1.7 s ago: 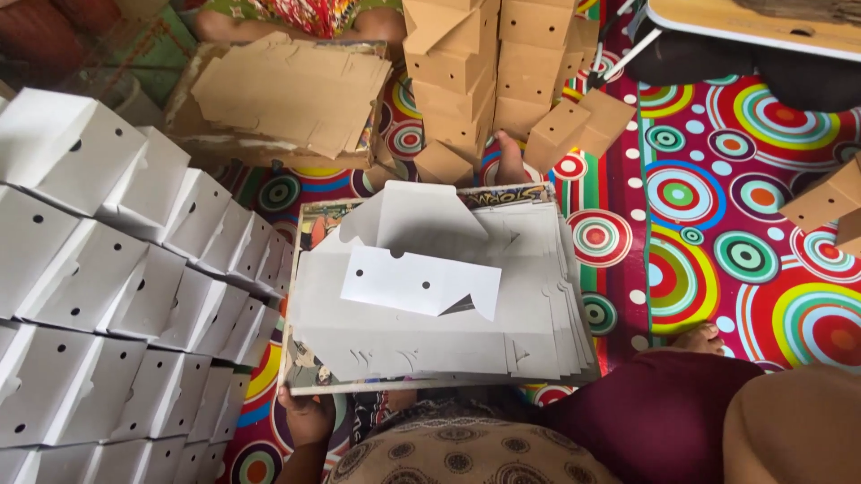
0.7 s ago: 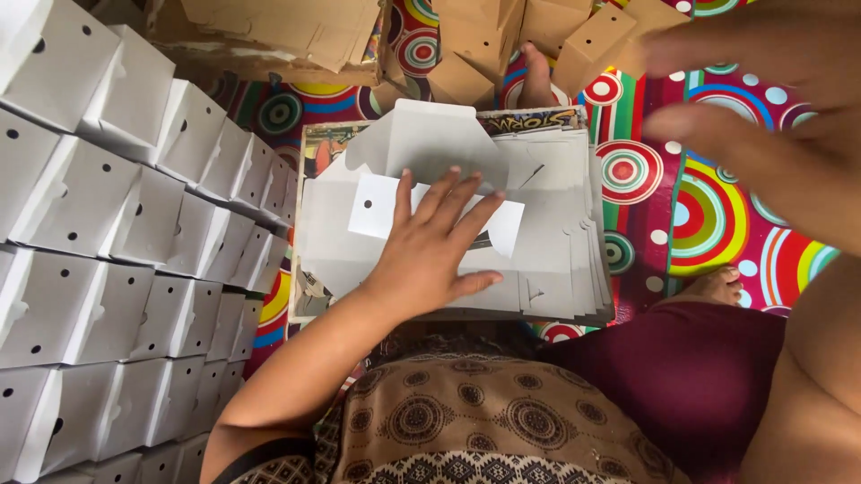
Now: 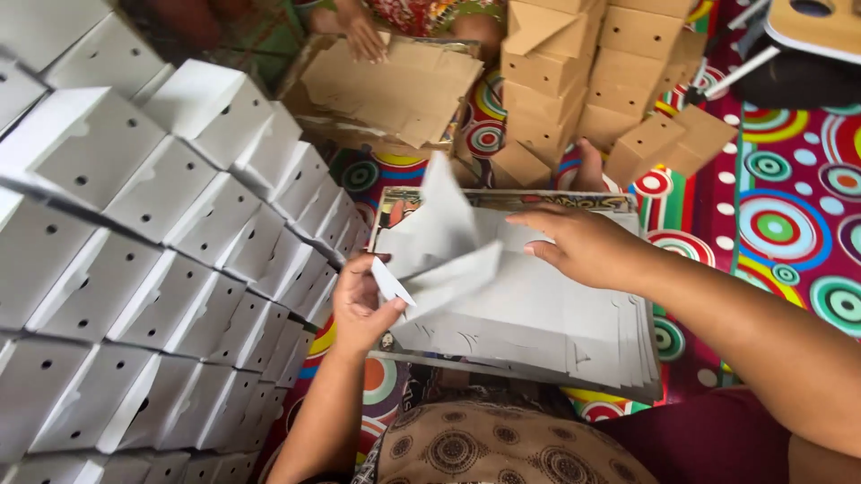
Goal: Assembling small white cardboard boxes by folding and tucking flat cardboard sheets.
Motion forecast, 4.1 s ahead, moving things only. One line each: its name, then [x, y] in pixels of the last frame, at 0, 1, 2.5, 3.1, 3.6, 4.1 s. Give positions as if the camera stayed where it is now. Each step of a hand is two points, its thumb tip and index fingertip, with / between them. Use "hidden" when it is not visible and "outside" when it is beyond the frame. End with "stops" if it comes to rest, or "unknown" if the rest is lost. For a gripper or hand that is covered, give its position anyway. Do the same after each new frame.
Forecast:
white cardboard box (first): [437, 255] [462, 277] [443, 223] [443, 218] [463, 232] [447, 253]
left hand: [413, 303]/[385, 261] [450, 302]/[459, 312] [427, 219]/[432, 220] [414, 220]/[409, 218] [458, 231]/[460, 229] [477, 244]/[480, 237]
right hand: [531, 248]/[512, 222] [516, 266]/[518, 263] [476, 280]/[481, 260] [500, 233]/[491, 230] [490, 243]/[477, 241] [477, 279]/[481, 187]

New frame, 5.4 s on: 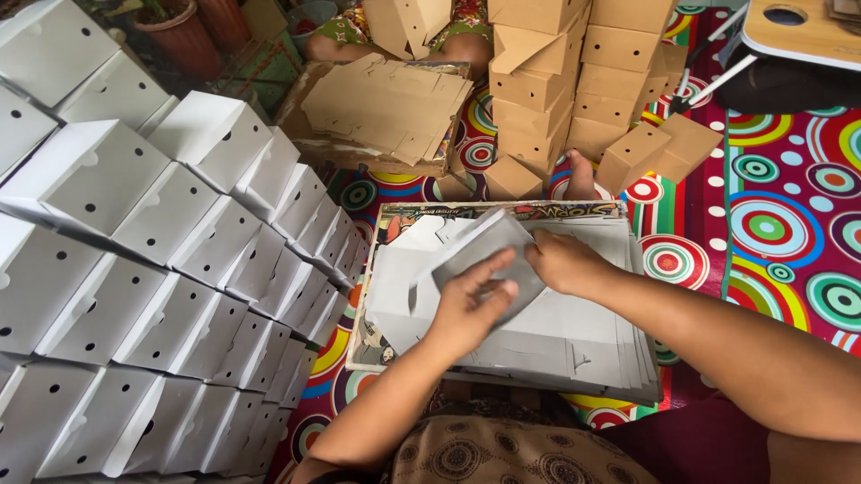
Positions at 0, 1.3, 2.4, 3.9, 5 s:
white cardboard box (first): [487, 262] [498, 271] [496, 270] [772, 233] outside
white cardboard box (second): [504, 323] [504, 323] [504, 323] [504, 323] [530, 267]
left hand: [513, 286]/[512, 255] [451, 288]/[451, 268] [447, 309]/[434, 253] [516, 351]/[521, 305] [491, 290]/[493, 296]
right hand: [527, 251]/[535, 246] [535, 270]/[533, 259] [538, 308]/[537, 245] [789, 214]/[775, 166] [600, 311]/[582, 283]

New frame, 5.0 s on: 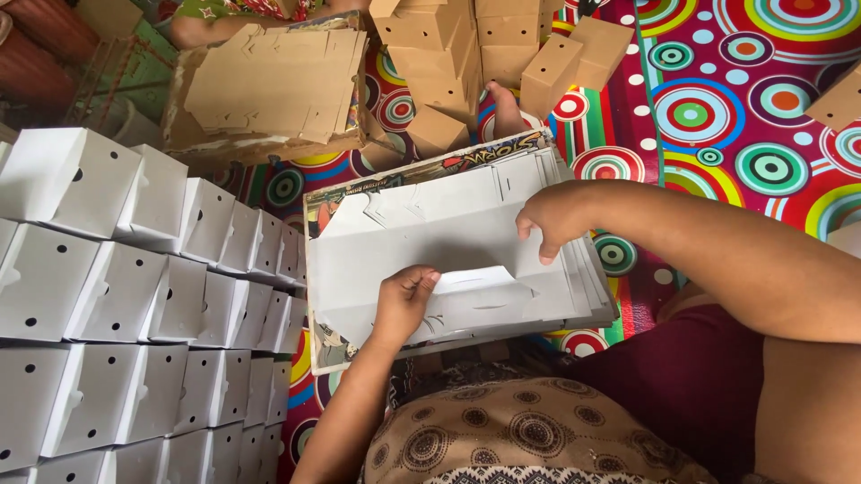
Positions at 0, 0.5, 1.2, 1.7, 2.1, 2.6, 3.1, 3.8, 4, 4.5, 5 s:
white cardboard box (second): [437, 262] [430, 248] [431, 244] [428, 248] [426, 250] [422, 251] [423, 241] [425, 240] [423, 242] [420, 248] [392, 214]
left hand: [435, 273]/[440, 278] [404, 259]/[411, 265] [399, 260]/[407, 266] [405, 263]/[412, 268] [406, 266]/[413, 272] [403, 263]/[411, 269] [416, 248]/[425, 256] [425, 252]/[432, 260] [424, 254]/[430, 260] [458, 270]/[458, 267] [367, 204]/[371, 204]
right hand: [547, 263]/[526, 238] [547, 270]/[514, 237] [536, 253]/[517, 248] [546, 268]/[520, 257] [546, 266]/[524, 260] [513, 244]/[506, 249] [495, 206]/[502, 210] [497, 214]/[507, 221] [496, 217]/[503, 219] [501, 236]/[511, 240] [464, 210]/[453, 182]

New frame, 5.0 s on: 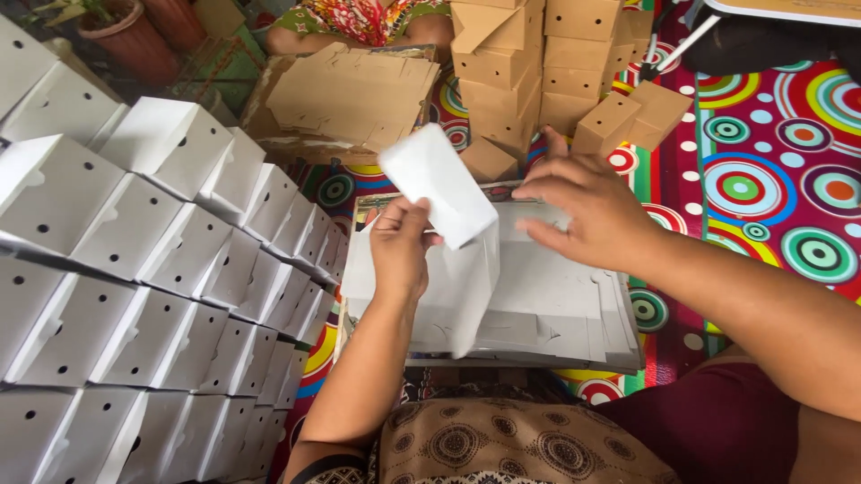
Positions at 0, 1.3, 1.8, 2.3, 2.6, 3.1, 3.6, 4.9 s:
white cardboard box (second): [444, 222] [404, 245] [415, 223] [554, 269] [537, 268] [523, 265] [516, 270] [511, 252]
left hand: [425, 207]/[428, 208] [448, 262]/[435, 249] [453, 252]/[452, 243] [531, 350]/[539, 303] [493, 363]/[500, 316] [477, 332]/[493, 318] [469, 311]/[484, 309] [486, 298]/[494, 293]
right hand: [520, 227]/[516, 199] [462, 258]/[465, 260] [465, 241]/[457, 231] [525, 206]/[535, 207] [492, 226]/[497, 227] [540, 274]/[532, 286] [536, 304]/[538, 311] [530, 283]/[527, 287]

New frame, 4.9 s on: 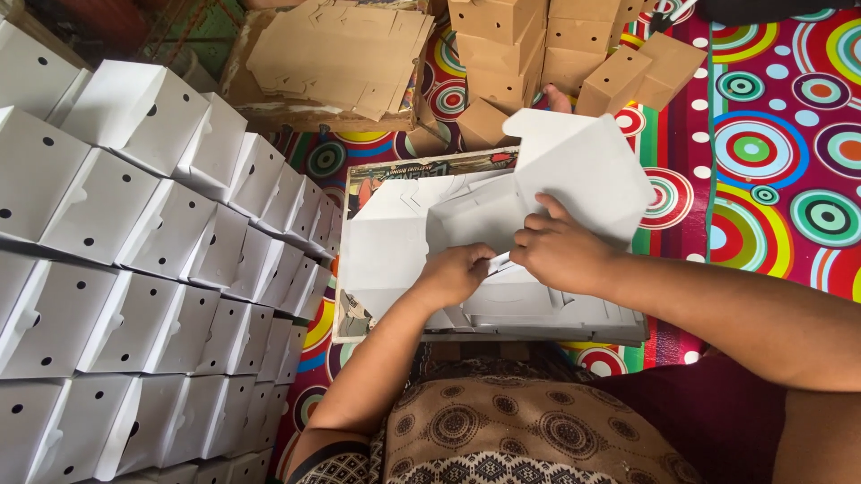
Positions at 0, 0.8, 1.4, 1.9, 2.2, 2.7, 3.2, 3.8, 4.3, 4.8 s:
white cardboard box (second): [511, 222] [419, 206] [417, 247] [450, 229] [497, 221] [492, 227] [488, 231] stops
left hand: [485, 271]/[493, 264] [398, 223]/[390, 222] [445, 233]/[428, 246] [497, 231]/[491, 207] [497, 282]/[497, 269] [439, 255]/[433, 229] [447, 245]/[440, 228] [445, 245]/[439, 230] [437, 241]/[430, 223] [440, 247]/[437, 226]
right hand: [531, 254]/[528, 258] [472, 290]/[469, 256] [482, 238]/[472, 238] [515, 218]/[521, 210] [537, 240]/[561, 244] [550, 224]/[550, 216] [540, 221]/[536, 230] [536, 228]/[539, 232] [531, 218]/[535, 226] [523, 220]/[523, 225]

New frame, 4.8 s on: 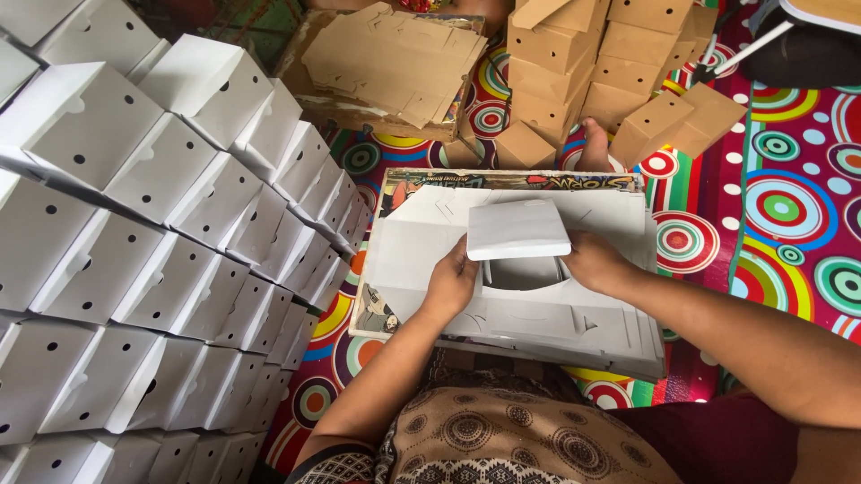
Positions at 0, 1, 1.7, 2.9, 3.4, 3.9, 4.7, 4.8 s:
white cardboard box (second): [519, 242] [515, 239] [497, 242] [488, 245] [491, 246] [492, 246] [501, 249] [501, 250]
left hand: [475, 253]/[472, 232] [501, 294]/[489, 239] [477, 277]/[443, 233] [474, 269]/[450, 237] [476, 269]/[452, 239] [478, 270]/[456, 239] [487, 295]/[461, 231] [477, 282]/[459, 231]
right hand: [558, 237]/[556, 242] [552, 264]/[545, 213] [527, 267]/[535, 212] [523, 271]/[537, 216] [525, 272]/[530, 222] [534, 284]/[539, 221] [531, 284]/[522, 246] [530, 282]/[522, 241]

